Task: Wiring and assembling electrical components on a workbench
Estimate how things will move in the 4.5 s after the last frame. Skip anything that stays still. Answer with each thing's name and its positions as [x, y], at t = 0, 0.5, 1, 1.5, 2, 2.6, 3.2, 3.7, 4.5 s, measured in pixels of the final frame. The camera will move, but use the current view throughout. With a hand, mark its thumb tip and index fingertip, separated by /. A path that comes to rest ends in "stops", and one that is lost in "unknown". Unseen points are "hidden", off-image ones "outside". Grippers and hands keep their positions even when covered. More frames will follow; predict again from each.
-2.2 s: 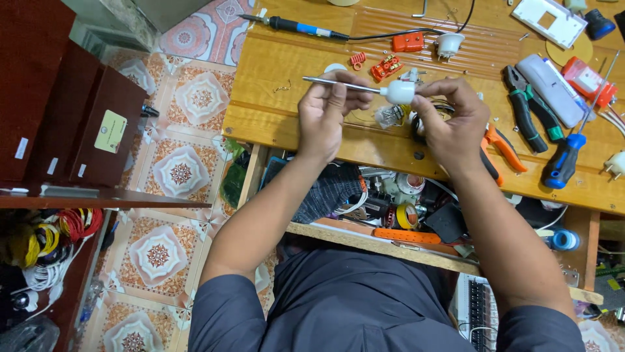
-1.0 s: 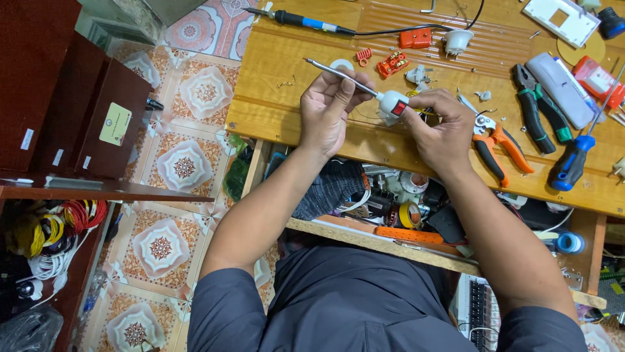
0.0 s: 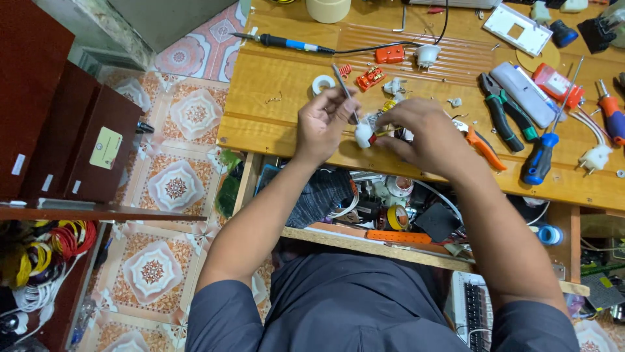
white switch housing with flexible metal neck: [362, 132] [359, 111] [367, 112] [383, 113] [387, 112] [380, 119] [377, 119] [345, 106] [353, 110]
left hand: [354, 100]/[356, 89] [328, 85]/[327, 83] [336, 90]/[333, 87] [328, 87]/[323, 81] [309, 76]/[310, 76] [295, 76]/[297, 77] [300, 76]/[306, 78] [276, 79]/[283, 83] [308, 86]/[310, 81]
right hand: [377, 139]/[376, 124] [378, 124]/[381, 119] [379, 127]/[383, 112] [384, 125]/[393, 102] [384, 126]/[395, 103] [379, 132]/[392, 112] [380, 133]/[391, 110] [376, 126]/[384, 103] [382, 132]/[380, 133]

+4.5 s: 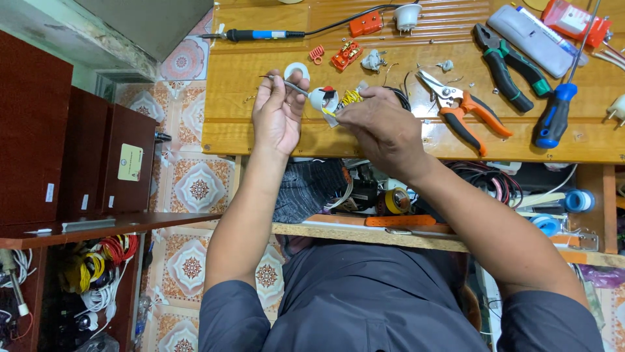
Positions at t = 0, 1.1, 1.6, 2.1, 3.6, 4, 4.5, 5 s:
white switch housing with flexible metal neck: [319, 98] [326, 107] [321, 114] [313, 122] [320, 117] [332, 112] [325, 116] [326, 115]
orange and black cutting pliers: [461, 107] [461, 107] [461, 107] [461, 107] [461, 107] [447, 94] [460, 95] [419, 163]
left hand: [276, 78]/[278, 72] [284, 80]/[285, 75] [290, 78]/[244, 54] [323, 146]/[318, 113] [340, 120]/[341, 112] [341, 115]/[340, 107] stops
right hand: [342, 120]/[338, 122] [353, 117]/[336, 121] [346, 120]/[347, 117] [343, 125]/[338, 117] [346, 118]/[344, 113] [431, 110]/[439, 73] [457, 118]/[467, 86] [401, 187]/[388, 155]

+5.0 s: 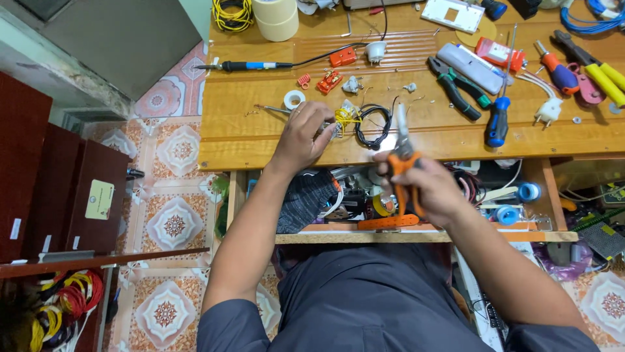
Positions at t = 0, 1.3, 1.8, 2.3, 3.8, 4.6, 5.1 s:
white switch housing with flexible metal neck: [323, 126] [283, 112] [285, 113] [308, 106] [385, 165] [369, 174] [371, 175]
orange and black cutting pliers: [404, 164] [361, 166] [364, 168] [420, 103] stops
left hand: [335, 124]/[333, 120] [342, 132]/[343, 127] [344, 133]/[344, 129] [361, 144]/[361, 144] [416, 127]/[414, 100] [399, 128]/[408, 114] [398, 127]/[406, 121]
right hand: [395, 182]/[380, 157] [351, 181]/[340, 159] [355, 183]/[347, 165] [417, 122]/[426, 93] [422, 110]/[419, 100] [418, 113]/[415, 108] [411, 128]/[415, 119]

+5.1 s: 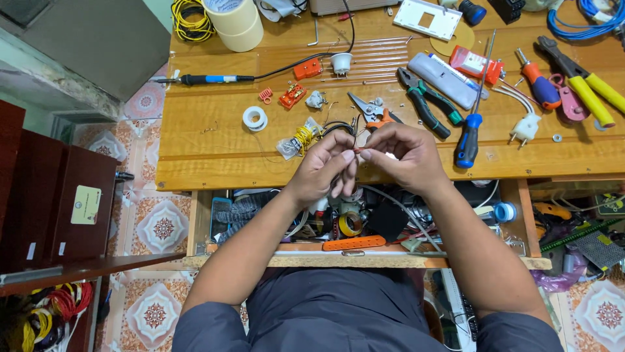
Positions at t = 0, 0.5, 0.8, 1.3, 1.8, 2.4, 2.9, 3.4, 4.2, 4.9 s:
white switch housing with flexible metal neck: [320, 203] [307, 202] hidden hidden hidden [196, 138] [205, 132] [218, 138] [221, 143] [220, 145]
orange socket half with brass contacts: [292, 95] [292, 95] [292, 95] [292, 95] [292, 95] [286, 97] [292, 106] [302, 120] stops
left hand: [350, 152]/[359, 145] [348, 146]/[352, 145] [349, 147]/[352, 146] [342, 152]/[340, 153] [245, 106]/[244, 102] [256, 105]/[256, 98] [272, 115]/[271, 109] [288, 130]/[284, 111] [288, 132]/[291, 113] [286, 130]/[290, 114]
right hand: [362, 154]/[367, 145] [362, 150]/[361, 149] [365, 148]/[364, 144] [556, 64]/[560, 59] [397, 108]/[400, 91] [295, 102]/[285, 86] [297, 117]/[287, 91] [307, 127]/[298, 107] stops

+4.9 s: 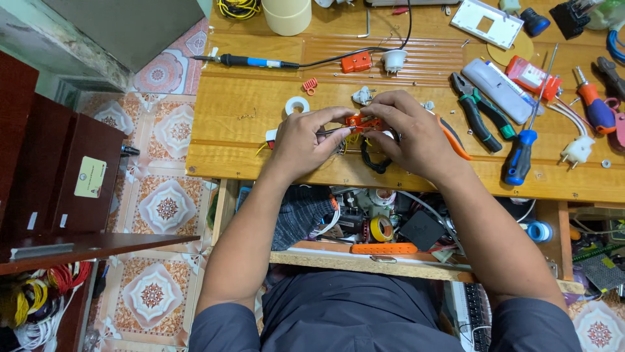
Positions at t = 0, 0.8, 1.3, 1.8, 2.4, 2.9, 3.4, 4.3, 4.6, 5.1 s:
white switch housing with flexible metal neck: [273, 137] [257, 137] [259, 136] [259, 135] [257, 132] [258, 132] [259, 133] [262, 150] [269, 130] [270, 138]
orange socket half with brass contacts: [362, 123] [352, 107] [349, 112] [349, 113] [346, 114] [346, 117] [343, 121] [345, 113] [347, 114] [348, 119]
left hand: [346, 129]/[352, 111] [332, 117]/[334, 106] [334, 122]/[333, 101] [331, 120]/[336, 104] [330, 121]/[334, 113] [331, 125]/[334, 117] [331, 127]/[334, 119] [343, 125]/[346, 119] [347, 130]/[350, 128] [345, 122]/[350, 119]
right hand: [364, 130]/[363, 108] [353, 119]/[351, 96] [349, 120]/[349, 97] [348, 121]/[345, 98] [352, 112]/[352, 101] [353, 115]/[350, 108] [350, 116]/[348, 113] [347, 120]/[348, 121] [356, 126]/[356, 126] [426, 132]/[431, 113]

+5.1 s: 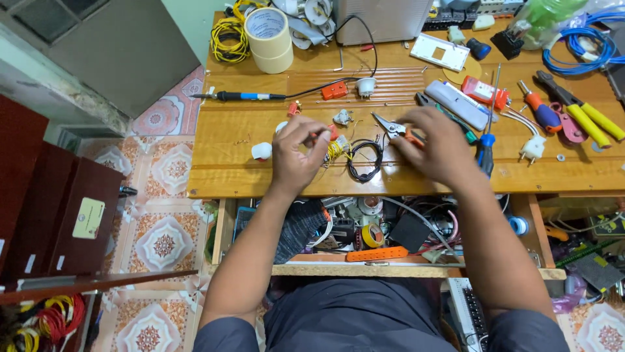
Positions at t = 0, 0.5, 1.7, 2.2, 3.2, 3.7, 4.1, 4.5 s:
white switch housing with flexible metal neck: [264, 151] [257, 153] [290, 148] [293, 148] [292, 151] [295, 151] stops
orange and black cutting pliers: [402, 134] [405, 135] [384, 164] [380, 165] [376, 161] [372, 166] [375, 170] [377, 171]
left hand: [326, 133]/[330, 130] [316, 127]/[317, 126] [346, 155]/[347, 155] [352, 158]/[351, 158] [349, 150]/[351, 147] [347, 149]/[349, 149] [350, 150]/[351, 152] [352, 151]/[353, 152]
right hand: [396, 138]/[398, 122] [399, 149]/[407, 119] [391, 162]/[373, 134] [385, 163]/[368, 135] [381, 166]/[370, 131] [373, 178]/[359, 143] [371, 186]/[353, 150] [373, 189]/[354, 158]

